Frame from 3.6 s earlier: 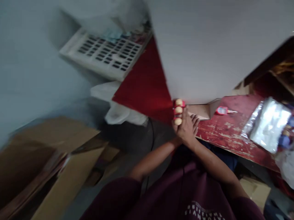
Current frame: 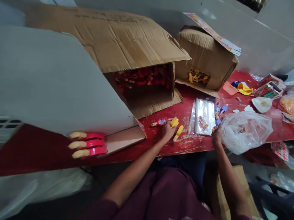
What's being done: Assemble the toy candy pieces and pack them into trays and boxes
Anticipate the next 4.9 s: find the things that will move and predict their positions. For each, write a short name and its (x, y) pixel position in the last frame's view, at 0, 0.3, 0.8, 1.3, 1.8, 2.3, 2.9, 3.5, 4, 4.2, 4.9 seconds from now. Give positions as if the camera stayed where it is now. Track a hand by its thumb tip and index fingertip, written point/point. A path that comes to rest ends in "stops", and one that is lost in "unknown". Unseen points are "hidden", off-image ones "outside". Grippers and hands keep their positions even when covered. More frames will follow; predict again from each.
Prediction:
yellow toy candy with figure head: (174, 123) (179, 134) (183, 151) (185, 162) (183, 164) (181, 162) (166, 131) stops
yellow toy candy with figure head: (179, 132) (179, 132) (179, 132) (179, 132) (179, 132) (179, 132) (179, 132) (185, 134) (181, 155) (182, 161) (187, 167)
small clear candy tube: hidden (207, 135) (197, 148) (197, 160) (192, 164) (189, 162) (171, 126) (175, 128) stops
small clear candy tube: hidden hidden hidden hidden hidden hidden (202, 122) (205, 134) (193, 154) (192, 161) (193, 170)
left hand: (175, 126)/(172, 122) (181, 140)/(180, 131) (187, 157)/(186, 149) (186, 168)/(185, 162) (181, 169)/(181, 164) (179, 168)/(179, 162) (165, 136)/(163, 129) (185, 136)/(185, 130) (183, 160)/(187, 149) (183, 167)/(189, 155) (183, 174)/(189, 162)

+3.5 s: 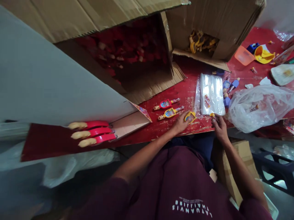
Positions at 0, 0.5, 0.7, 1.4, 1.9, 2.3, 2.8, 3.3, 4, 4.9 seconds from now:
yellow toy candy with figure head: (190, 117) (186, 140) (188, 145) (194, 150) (190, 149) (179, 125) (173, 122) stops
yellow toy candy with figure head: hidden hidden hidden hidden hidden hidden hidden hidden (205, 52) (193, 143)
small clear candy tube: (213, 116) (200, 137) (199, 144) (200, 151) (197, 152) (187, 122) (184, 119) stops
small clear candy tube: hidden hidden hidden hidden hidden (208, 104) (209, 105) (199, 124) (208, 118) (214, 142)
left hand: (190, 118)/(190, 112) (190, 143)/(193, 132) (190, 149)/(196, 138) (190, 155)/(196, 144) (187, 155)/(192, 143) (180, 128)/(179, 121) (177, 98)/(177, 90) (198, 55)/(199, 48) (205, 59)/(201, 52) (196, 147)/(198, 137)
right hand: (213, 119)/(213, 115) (200, 139)/(196, 134) (202, 148)/(196, 142) (201, 150)/(200, 156) (195, 151)/(194, 155) (205, 111)/(206, 110) (208, 108)/(210, 103) (197, 124)/(197, 124) (208, 119)/(204, 118) (212, 146)/(209, 139)

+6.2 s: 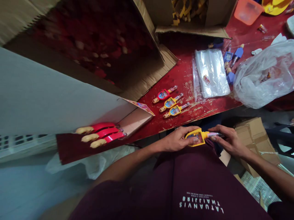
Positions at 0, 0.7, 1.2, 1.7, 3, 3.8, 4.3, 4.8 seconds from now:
yellow toy candy with figure head: (195, 138) (193, 138) (194, 137) (195, 143) (188, 118) (122, 120) (113, 115) (105, 114)
small clear candy tube: (212, 134) (210, 137) (208, 135) (208, 143) hidden hidden hidden hidden
left hand: (200, 140)/(203, 133) (197, 141)/(202, 134) (195, 140)/(201, 131) (195, 147)/(202, 136) (144, 116)/(139, 111) (159, 115)/(154, 111) (160, 116)/(157, 110) (156, 115)/(148, 107)
right hand: (212, 138)/(208, 132) (206, 141)/(205, 135) (206, 137)/(205, 135) (207, 147)/(205, 144) (186, 124)/(188, 117) (128, 118)/(115, 119) (117, 117)/(112, 110) (131, 116)/(127, 110)

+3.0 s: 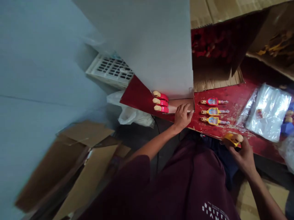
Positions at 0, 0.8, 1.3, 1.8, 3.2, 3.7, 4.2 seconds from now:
yellow toy candy with figure head: (213, 121) (213, 121) (213, 121) (213, 121) (183, 111) (179, 105) (176, 101)
yellow toy candy with figure head: (232, 140) (178, 105) (175, 97) (173, 94) stops
left hand: (194, 112)/(191, 106) (198, 117)/(196, 111) (198, 118)/(198, 112) (197, 116)/(196, 106) (197, 120)/(198, 116) unknown
right hand: (227, 144)/(231, 139) (185, 106)/(178, 102) (178, 101)/(179, 94) (187, 106)/(188, 101) (186, 114)/(182, 107) (180, 107)/(179, 100) (192, 105)/(193, 102)

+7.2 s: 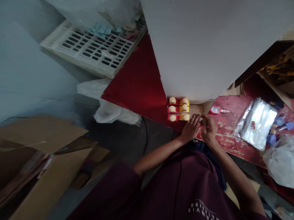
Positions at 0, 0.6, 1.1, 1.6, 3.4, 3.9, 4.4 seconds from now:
red toy candy with figure head: (216, 110) (212, 122) (208, 120) (193, 110) hidden hidden (183, 104)
right hand: (204, 119)/(202, 112) (212, 124)/(214, 120) (208, 123)/(208, 118) (198, 113)/(193, 108) unknown

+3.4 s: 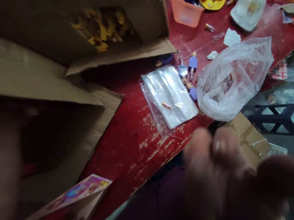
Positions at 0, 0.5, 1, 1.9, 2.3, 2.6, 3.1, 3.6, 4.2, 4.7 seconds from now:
red toy candy with figure head: hidden hidden (88, 123) (146, 159) outside outside outside outside (169, 215) (140, 196)
small clear candy tube: hidden hidden hidden (167, 149) (153, 203) outside outside outside (173, 214) (161, 192)

